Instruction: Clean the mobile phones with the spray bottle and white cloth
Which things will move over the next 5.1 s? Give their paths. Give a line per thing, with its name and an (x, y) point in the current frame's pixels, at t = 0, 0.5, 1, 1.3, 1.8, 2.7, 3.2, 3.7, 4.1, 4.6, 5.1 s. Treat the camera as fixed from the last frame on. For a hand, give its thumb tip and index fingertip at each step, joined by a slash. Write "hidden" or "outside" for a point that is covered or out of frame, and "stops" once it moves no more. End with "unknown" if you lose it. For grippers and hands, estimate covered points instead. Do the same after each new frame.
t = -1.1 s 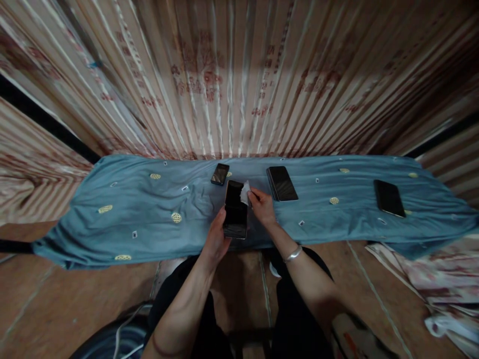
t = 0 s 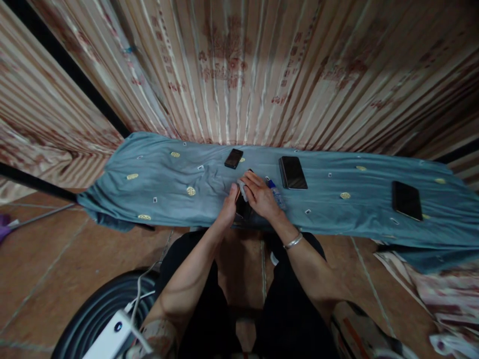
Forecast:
black foldable flip phone: (242, 205) (236, 184) (221, 182) (221, 182) (220, 178) (237, 185) (243, 190) (242, 198) (237, 191) (233, 183) (227, 181)
white cloth: (242, 189) (231, 202) (221, 196) (220, 194) (228, 195) (245, 182) (254, 176) (244, 173) (231, 183) (224, 196) (220, 198)
left hand: (235, 182)/(245, 181) (220, 182)/(239, 179) (205, 176)/(224, 175) (198, 177)/(222, 172) (195, 175)/(222, 173) (226, 185)/(235, 179) (233, 186)/(245, 185) (233, 184)/(247, 183) (223, 183)/(237, 177) (214, 183)/(228, 179) (208, 181)/(228, 176)
right hand: (245, 187)/(238, 178) (232, 199)/(223, 187) (222, 200)/(215, 187) (223, 200)/(216, 189) (231, 200)/(224, 189) (248, 185)/(246, 173) (258, 176)/(252, 167) (250, 177)/(244, 165) (236, 189)/(230, 176) (229, 201)/(219, 187) (227, 206)/(213, 197)

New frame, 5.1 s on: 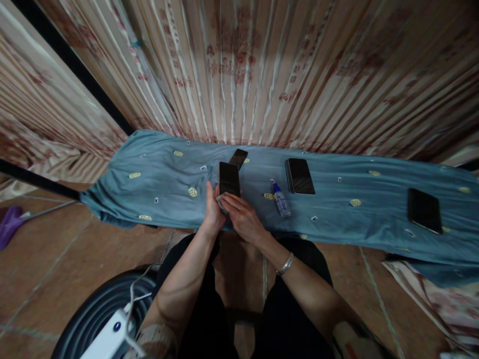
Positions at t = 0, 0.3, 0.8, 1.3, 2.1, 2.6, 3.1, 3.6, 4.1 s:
black foldable flip phone: (230, 183) (222, 182) (229, 184) (238, 191) (244, 197) (238, 191) (234, 188) stops
white cloth: (222, 201) (225, 200) (234, 197) (241, 189) (247, 178) (244, 181) (240, 187) (234, 189) (237, 191)
left hand: (209, 183)/(231, 178) (201, 179)/(223, 179) (209, 181)/(230, 178) (223, 182)/(241, 177) (232, 183)/(248, 184) (222, 182)/(240, 177) stops
right hand: (229, 210)/(215, 200) (235, 209)/(220, 198) (243, 204)/(230, 191) (246, 197)/(239, 183) (252, 185)/(247, 172) (249, 188)/(245, 174) (244, 195)/(239, 182) (239, 199)/(230, 184) (243, 199)/(233, 187)

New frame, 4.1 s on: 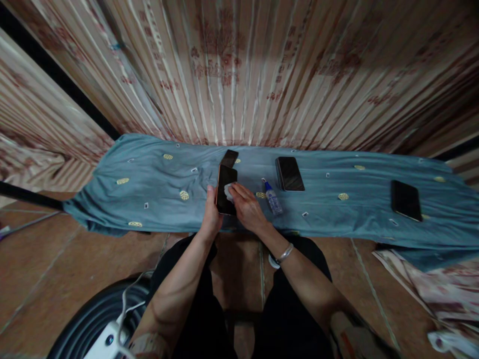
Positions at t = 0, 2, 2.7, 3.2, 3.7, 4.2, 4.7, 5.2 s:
white cloth: (228, 192) (241, 175) (233, 183) (226, 188) (219, 199) (223, 200) (225, 202) (231, 206)
left hand: (210, 185)/(228, 179) (221, 187)/(236, 187) (208, 182)/(229, 179) (213, 182)/(233, 180) (208, 183)/(228, 183) (207, 183)/(230, 180) (198, 183)/(223, 184) (203, 182)/(220, 184)
right hand: (235, 199)/(224, 188) (245, 181)/(241, 169) (236, 192)/(232, 179) (231, 196)/(221, 184) (222, 209)/(213, 198) (222, 213)/(212, 206) (227, 211)/(219, 204) (234, 205)/(225, 198)

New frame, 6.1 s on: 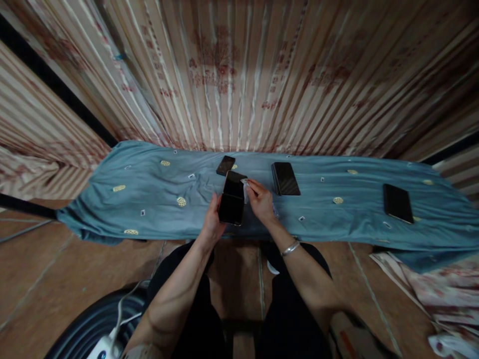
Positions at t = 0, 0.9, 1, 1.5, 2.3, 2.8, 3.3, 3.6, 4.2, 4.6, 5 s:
black foldable flip phone: (233, 197) (240, 206) (241, 207) (238, 211) (232, 197) (228, 193) (220, 190) (217, 189) (223, 190) (228, 190) (232, 194)
white cloth: (246, 188) (248, 180) (248, 180) (239, 186) (224, 200) (221, 206) (220, 210) (225, 202) (223, 203) (221, 202) (227, 192)
left hand: (218, 190)/(233, 192) (228, 193)/(243, 196) (230, 194)/(245, 198) (230, 192)/(245, 194) (216, 193)/(228, 188) (210, 191)/(225, 190) (201, 188)/(221, 183) (199, 187)/(218, 183) (203, 189)/(222, 187) (210, 188)/(227, 186) (217, 193)/(232, 187)
right hand: (247, 187)/(241, 181) (251, 184)/(245, 178) (251, 184)/(244, 177) (244, 193)/(234, 181) (229, 211)/(222, 193) (225, 220)/(213, 207) (227, 222)/(214, 211) (231, 215)/(221, 203) (230, 216)/(219, 201) (226, 216)/(217, 201) (229, 207)/(225, 190)

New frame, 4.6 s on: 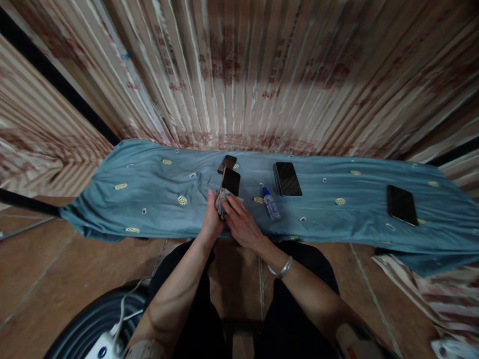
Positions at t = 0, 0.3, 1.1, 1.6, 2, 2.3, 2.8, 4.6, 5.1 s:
black foldable flip phone: (229, 189) (233, 193) (237, 198) (239, 202) (240, 198) (238, 194) (232, 187) (291, 183) (283, 183)
white cloth: (222, 201) (228, 191) (241, 179) (246, 178) (256, 178) (250, 186) (242, 210) (300, 209) (293, 210)
right hand: (227, 215)/(218, 200) (230, 207)/(226, 189) (242, 191)/(241, 174) (250, 186)/(247, 174) (253, 180)/(249, 176) (246, 188)/(242, 187) (239, 206)/(238, 210) (301, 198)/(301, 200) (296, 200)/(293, 202)

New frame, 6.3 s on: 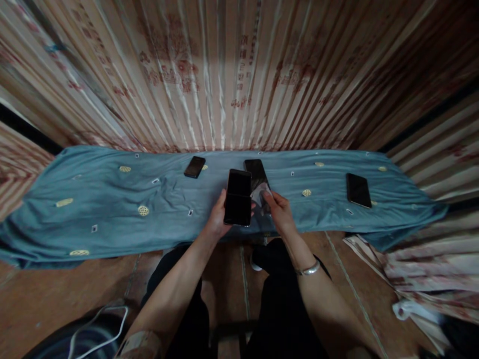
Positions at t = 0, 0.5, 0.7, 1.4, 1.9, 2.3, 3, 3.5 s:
black foldable flip phone: (238, 196) (244, 214) (244, 216) (228, 213) (222, 211) (218, 208) (234, 201) (261, 182)
white cloth: (260, 195) (264, 196) (263, 196) (253, 203) (242, 216) (245, 212) (251, 222) (269, 201)
left hand: (224, 190)/(244, 190) (233, 205)/(255, 211) (232, 207)/(256, 216) (214, 200)/(235, 202) (208, 196)/(226, 195) (200, 193)/(223, 193) (221, 186)/(238, 185) (254, 196)/(244, 181)
right hand: (264, 191)/(260, 199) (263, 191)/(262, 194) (260, 193)/(260, 193) (248, 207)/(246, 202) (239, 220)/(232, 211) (240, 217)/(237, 210) (244, 207)/(244, 212) (267, 189)/(267, 193)

